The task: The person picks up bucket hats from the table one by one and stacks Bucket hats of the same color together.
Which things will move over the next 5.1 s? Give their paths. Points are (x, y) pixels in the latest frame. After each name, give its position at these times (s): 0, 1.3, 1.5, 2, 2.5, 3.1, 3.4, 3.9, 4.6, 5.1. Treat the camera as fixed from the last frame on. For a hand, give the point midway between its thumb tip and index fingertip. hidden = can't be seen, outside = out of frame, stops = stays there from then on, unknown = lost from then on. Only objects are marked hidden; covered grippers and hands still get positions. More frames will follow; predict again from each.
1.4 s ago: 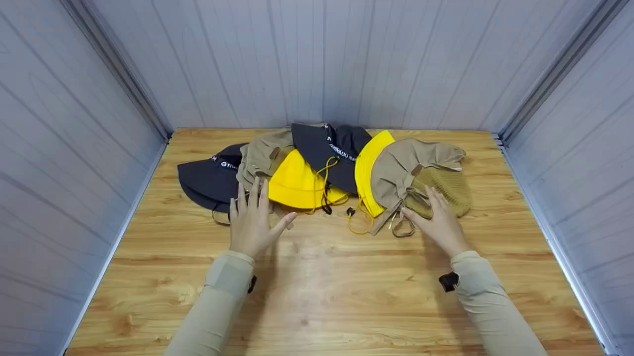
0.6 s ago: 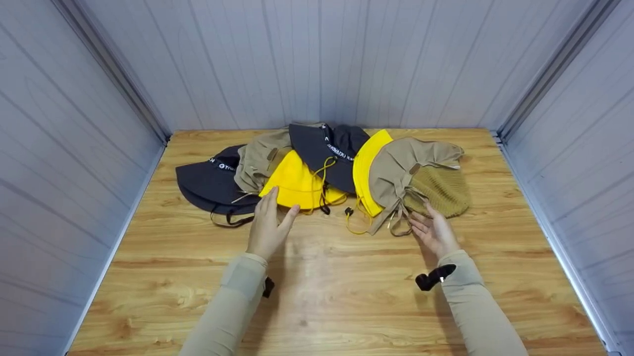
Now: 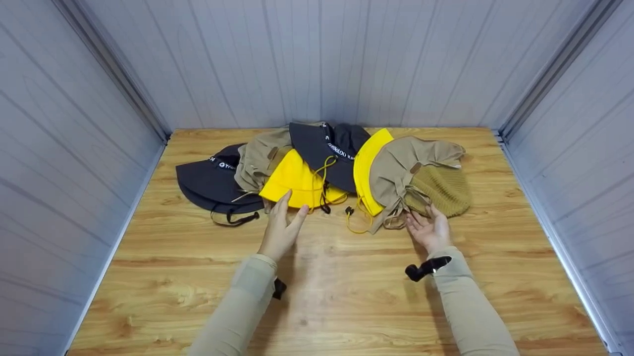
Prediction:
khaki bucket hat with knitted crown: (418, 178) (420, 181) (420, 182) (414, 183) (399, 189) (394, 191) (389, 196) (382, 195) (372, 196) (369, 200)
left hand: (296, 195) (324, 201) (327, 202) (337, 196) (353, 186) (349, 194) (348, 191) (342, 187) (336, 190) (321, 182)

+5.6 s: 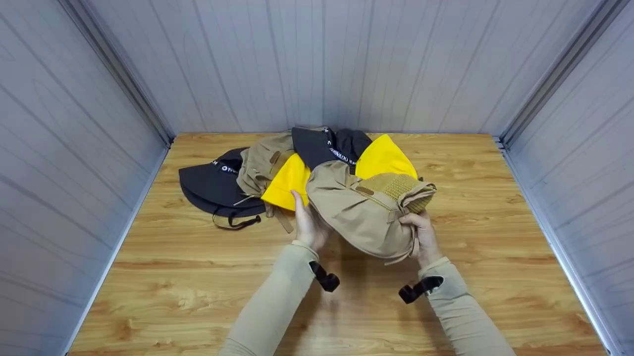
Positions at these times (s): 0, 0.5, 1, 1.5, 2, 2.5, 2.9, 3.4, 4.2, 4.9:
khaki bucket hat with knitted crown: (369, 206) (366, 210) (354, 206) (347, 201) (350, 208) (349, 220) (344, 229) (336, 239) (292, 279) (280, 283)
left hand: (306, 183) (314, 193) (307, 202) (296, 203) (300, 200) (280, 194) (273, 201) (266, 212) (228, 251) (211, 257)
right hand: (399, 207) (402, 211) (403, 204) (407, 206) (408, 200) (405, 205) (399, 210) (389, 216) (337, 256) (317, 263)

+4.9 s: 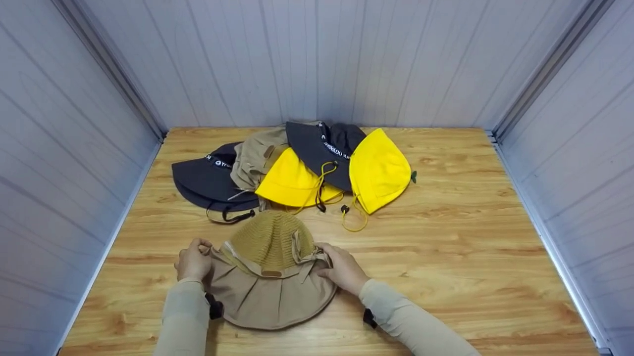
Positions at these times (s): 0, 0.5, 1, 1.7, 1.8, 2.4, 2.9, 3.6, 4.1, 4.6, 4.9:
khaki bucket hat with knitted crown: (270, 273) (270, 273) (272, 273) (274, 270) (273, 271) (258, 265) stops
yellow bucket hat with green sprout: (379, 170) (379, 170) (379, 170) (379, 170) (379, 170) (379, 170) (379, 170) (385, 169) (389, 177) (366, 190) (363, 189)
left hand: (205, 252) (208, 252) (211, 248) (221, 250) (223, 248) (276, 231) (300, 210) (328, 198) (335, 197) (339, 188) (335, 186)
right hand: (311, 256) (313, 257) (314, 256) (317, 250) (320, 244) (373, 211) (382, 204) (381, 187) (375, 193) (371, 202) (372, 208)

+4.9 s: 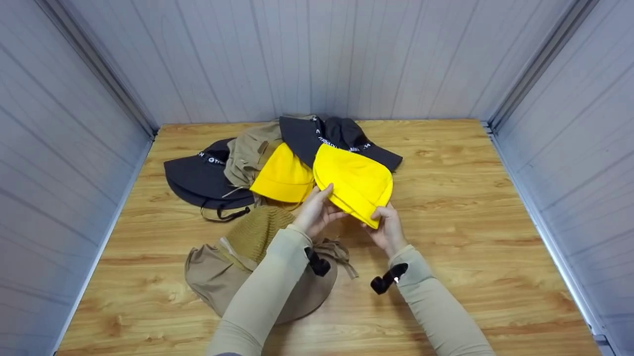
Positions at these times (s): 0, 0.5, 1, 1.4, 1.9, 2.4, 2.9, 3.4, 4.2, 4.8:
yellow bucket hat with green sprout: (354, 182) (345, 179) (337, 176) (339, 176) (343, 177) (347, 180) (348, 180) (350, 181) (369, 191) (376, 194)
left hand: (331, 181) (323, 186) (324, 188) (333, 191) (336, 193) (332, 192) (335, 194) (343, 198) (336, 192) (334, 191)
right hand: (368, 202) (369, 198) (369, 192) (367, 189) (369, 190) (376, 193) (380, 192) (375, 194) (397, 199) (415, 195)

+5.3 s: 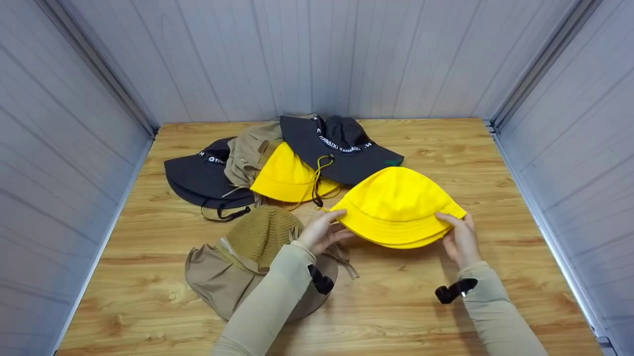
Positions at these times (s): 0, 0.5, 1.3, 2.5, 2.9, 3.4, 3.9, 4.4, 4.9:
yellow bucket hat with green sprout: (397, 207) (408, 231) (405, 240) (398, 241) stops
left hand: (346, 208) (348, 225) (332, 221) (342, 237) (341, 235) (291, 185) (254, 180) (256, 185) (255, 172)
right hand: (439, 206) (446, 230) (440, 240) (436, 238) (433, 235) (397, 225) (385, 230) stops

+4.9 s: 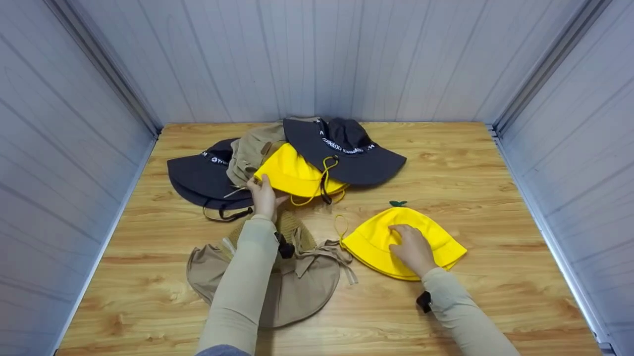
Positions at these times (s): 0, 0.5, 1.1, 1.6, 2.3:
right hand: (388, 235) (383, 226) (353, 207) (342, 195) (335, 187)

